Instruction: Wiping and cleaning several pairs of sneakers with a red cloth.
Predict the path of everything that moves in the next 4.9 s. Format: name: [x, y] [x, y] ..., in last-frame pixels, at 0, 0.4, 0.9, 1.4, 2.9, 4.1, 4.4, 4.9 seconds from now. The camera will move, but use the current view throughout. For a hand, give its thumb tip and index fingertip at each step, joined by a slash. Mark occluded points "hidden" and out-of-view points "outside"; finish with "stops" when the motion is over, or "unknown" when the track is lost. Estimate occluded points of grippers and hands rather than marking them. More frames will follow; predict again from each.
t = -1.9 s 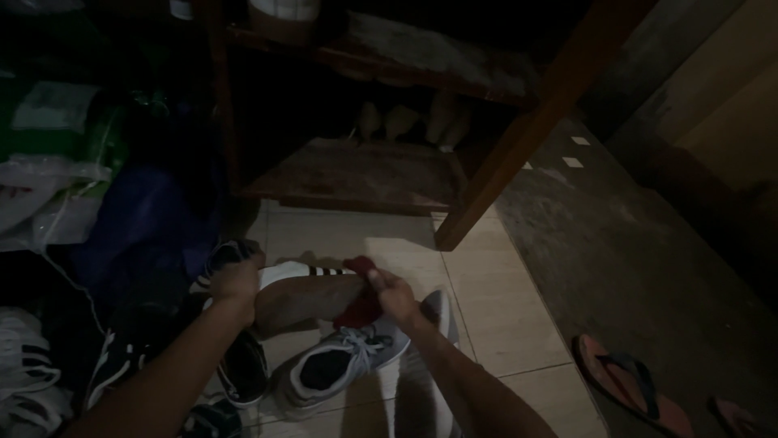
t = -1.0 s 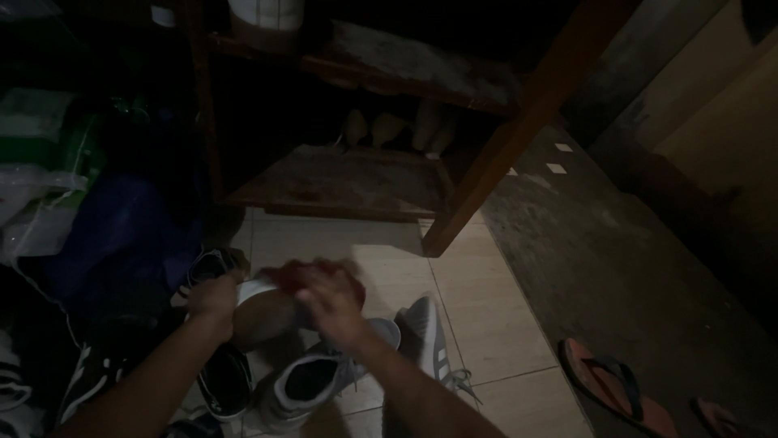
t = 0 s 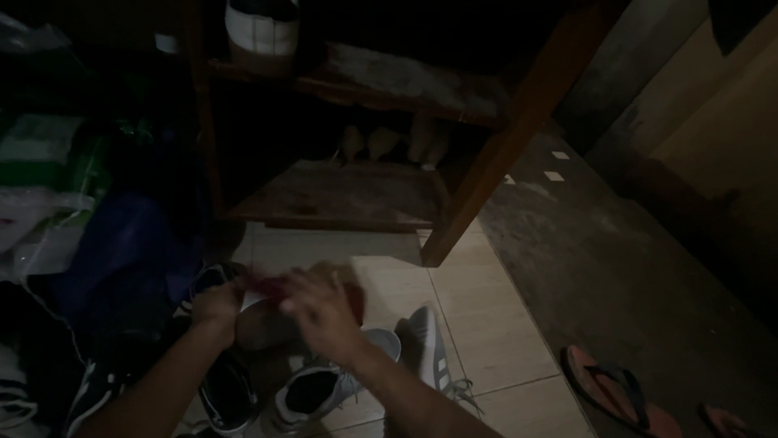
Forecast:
red cloth: [298, 292] [347, 297] [306, 297] [288, 316] [325, 300] [310, 274] [351, 288] [308, 295]
white sneaker with black stripes: [270, 318] [294, 312] [281, 330] [263, 348] [310, 352] [272, 301] [287, 293] [263, 295]
left hand: [233, 285]/[238, 294] [255, 278]/[259, 283] [255, 298]/[253, 316] [243, 302]/[246, 310] [321, 316]/[325, 323] [280, 262]/[299, 271] [284, 267]/[297, 270] [286, 253]/[305, 261]
right hand: [293, 301]/[287, 290] [358, 283]/[349, 282] [311, 307]/[310, 302] [289, 345]/[284, 319] [343, 316]/[338, 299] [298, 253]/[296, 249] [352, 246]/[352, 234] [297, 263]/[299, 239]

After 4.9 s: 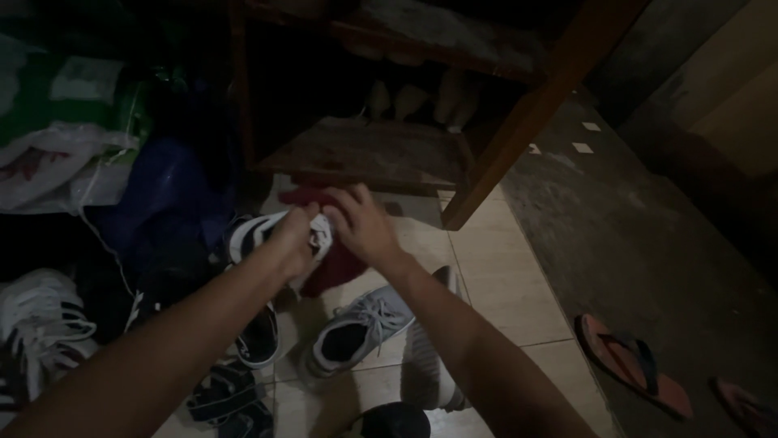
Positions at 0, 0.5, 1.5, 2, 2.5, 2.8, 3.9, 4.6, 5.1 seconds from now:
red cloth: [334, 243] [323, 205] [363, 247] [363, 252] [359, 230] [379, 253] [303, 251] [378, 275] [378, 275]
white sneaker with black stripes: [289, 243] [295, 256] [298, 257] [307, 253] [307, 248] [308, 267] [274, 283] [287, 277] [296, 274]
black sock: [343, 341] [343, 341] [343, 341] [343, 341] [343, 341] [343, 341] [343, 341] [338, 344] [383, 243]
left hand: [312, 204]/[330, 214] [303, 222]/[323, 229] [297, 225]/[314, 238] [306, 223]/[320, 234] [328, 221]/[344, 237] [311, 247]/[315, 261] [304, 285]/[299, 298] [332, 304]/[332, 278] [344, 304]/[337, 303]
right hand: [325, 212]/[326, 190] [337, 230]/[342, 210] [360, 230]/[365, 215] [370, 227]/[369, 213] [366, 233]/[365, 216] [378, 227]/[379, 213] [332, 271]/[321, 254] [358, 339]/[343, 328] [409, 235]/[408, 236]

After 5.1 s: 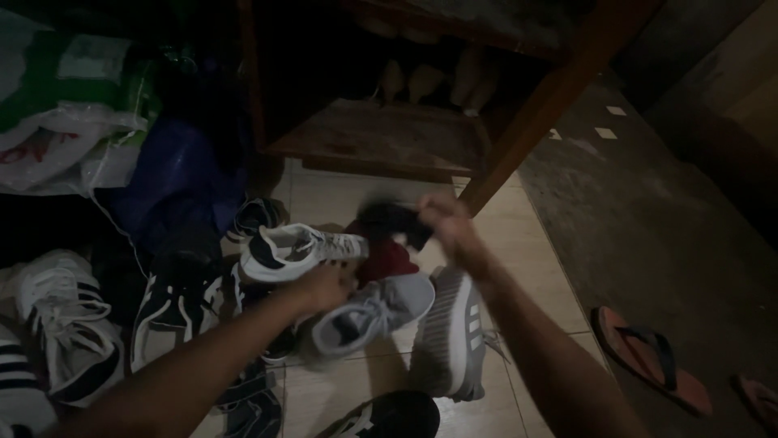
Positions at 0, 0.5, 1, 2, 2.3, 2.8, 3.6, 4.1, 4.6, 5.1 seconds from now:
red cloth: [387, 255] [387, 255] [387, 255] [387, 255] [387, 255] [387, 255] [387, 255] [413, 211] [382, 180] [358, 182]
grey sneaker: [449, 332] [449, 332] [435, 313] [333, 221] [340, 230] [283, 197] [325, 222] [349, 244] [350, 257] [336, 264]
black sock: [393, 221] [426, 224] [426, 224] [426, 224] [426, 224] [426, 224] [492, 240] stops
left hand: [352, 284]/[345, 283] [347, 293]/[348, 297] [388, 291]/[381, 286] [306, 192]/[345, 208] [322, 201]/[355, 220] [253, 175]/[294, 192] [301, 198]/[325, 219] [329, 216]/[346, 239] [371, 252]/[363, 232] [351, 250]/[351, 232]
right hand: [420, 215]/[419, 216] [462, 260]/[474, 244] [437, 269]/[445, 266] [345, 225]/[355, 172] [367, 205]/[367, 196] [396, 246]/[391, 229] [446, 251]/[447, 234] [433, 210]/[427, 196] [357, 230]/[360, 199] [346, 214]/[348, 190]

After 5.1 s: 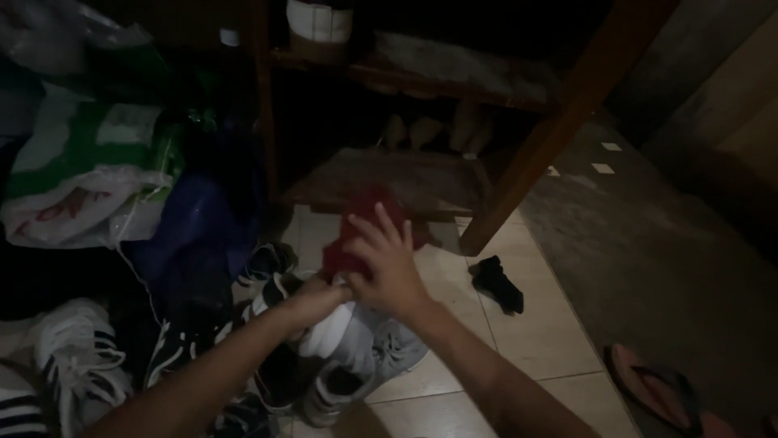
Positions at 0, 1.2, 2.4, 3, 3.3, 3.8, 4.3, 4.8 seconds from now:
red cloth: [362, 234] [395, 229] [430, 201] [377, 192] [374, 191] [370, 267] [357, 266] [344, 251]
grey sneaker: [344, 307] [366, 308] [370, 293] [400, 280] [372, 270] [337, 290] [342, 296] [339, 297]
left hand: [359, 292]/[359, 273] [382, 284]/[357, 254] [368, 279]/[356, 248] [395, 248]/[381, 242] [350, 242]/[351, 224] [324, 286]/[324, 261] [324, 281]/[324, 260] [318, 282]/[317, 262]
right hand: [354, 258]/[355, 235] [380, 236]/[391, 214] [424, 181]/[424, 179] [390, 168]/[388, 164] [380, 182]/[389, 172] [366, 256]/[371, 249] [363, 262]/[364, 255] [338, 274]/[343, 245]

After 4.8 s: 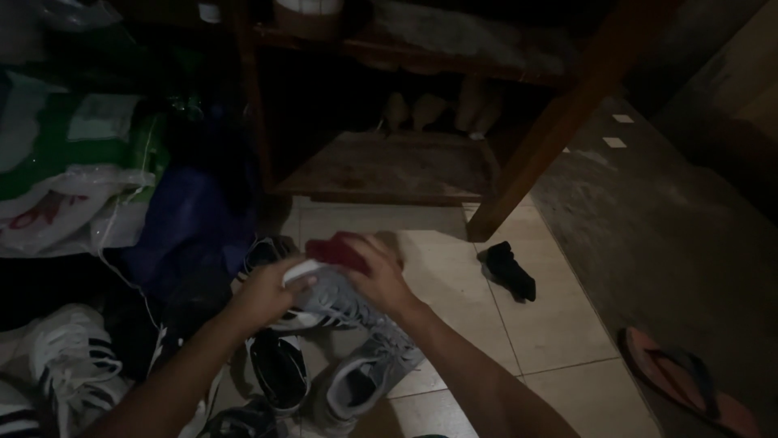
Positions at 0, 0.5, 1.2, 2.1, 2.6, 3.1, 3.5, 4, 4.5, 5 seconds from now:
red cloth: [340, 253] [339, 257] [346, 260] [397, 274] [406, 281] [405, 284] [354, 262] [382, 265] [400, 266] [443, 294]
grey sneaker: [338, 293] [341, 294] [340, 297] [342, 294] [343, 293] [344, 294] [339, 295] [344, 295] [345, 293] [358, 295]
left hand: [315, 279]/[313, 257] [308, 279]/[312, 257] [312, 286]/[311, 261] [313, 287]/[311, 264] [314, 287]/[312, 262] [316, 289]/[314, 265] [313, 289]/[310, 262] [318, 289]/[316, 265] [318, 290]/[313, 264] [347, 290]/[327, 272]
right hand: [336, 269]/[340, 238] [341, 272]/[344, 244] [337, 272]/[347, 250] [379, 270]/[386, 259] [387, 270]/[388, 266] [390, 271]/[395, 265] [346, 268]/[349, 255] [361, 262]/[365, 256] [377, 255]/[378, 250] [425, 282]/[426, 279]

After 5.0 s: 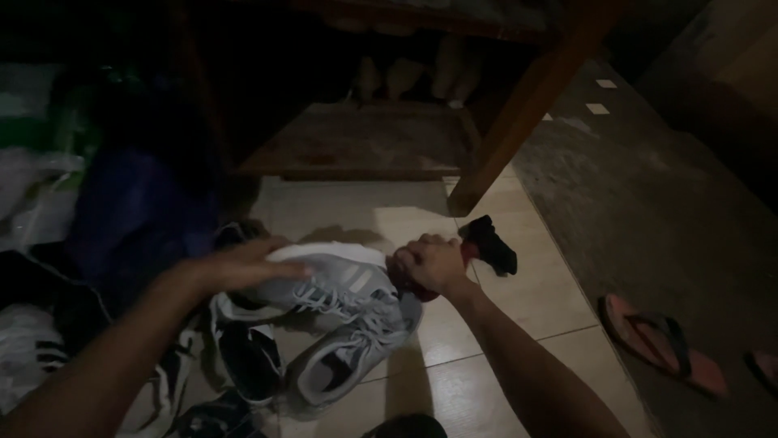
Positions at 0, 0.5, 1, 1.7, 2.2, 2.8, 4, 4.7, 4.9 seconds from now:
red cloth: [419, 271] [420, 249] [456, 189] [343, 296] [377, 270] [415, 247] [330, 203] [330, 213] [343, 204]
grey sneaker: [326, 277] [304, 285] [414, 252] [361, 227] [329, 224] [359, 242] [312, 250] [321, 239] [325, 237]
left hand: [311, 273]/[292, 253] [396, 283]/[365, 261] [422, 213]/[398, 196] [342, 223]/[346, 245] [331, 245]/[328, 250] [318, 257]/[324, 240] [304, 201]/[314, 210] [308, 182]/[313, 194] [316, 185]/[319, 192]
right hand: [400, 260]/[402, 257] [439, 220]/[428, 227] [468, 182]/[437, 185] [348, 256]/[348, 244] [346, 255]/[349, 236] [401, 224]/[396, 215] [343, 151]/[354, 159] [300, 156]/[330, 159] [310, 132]/[349, 161]

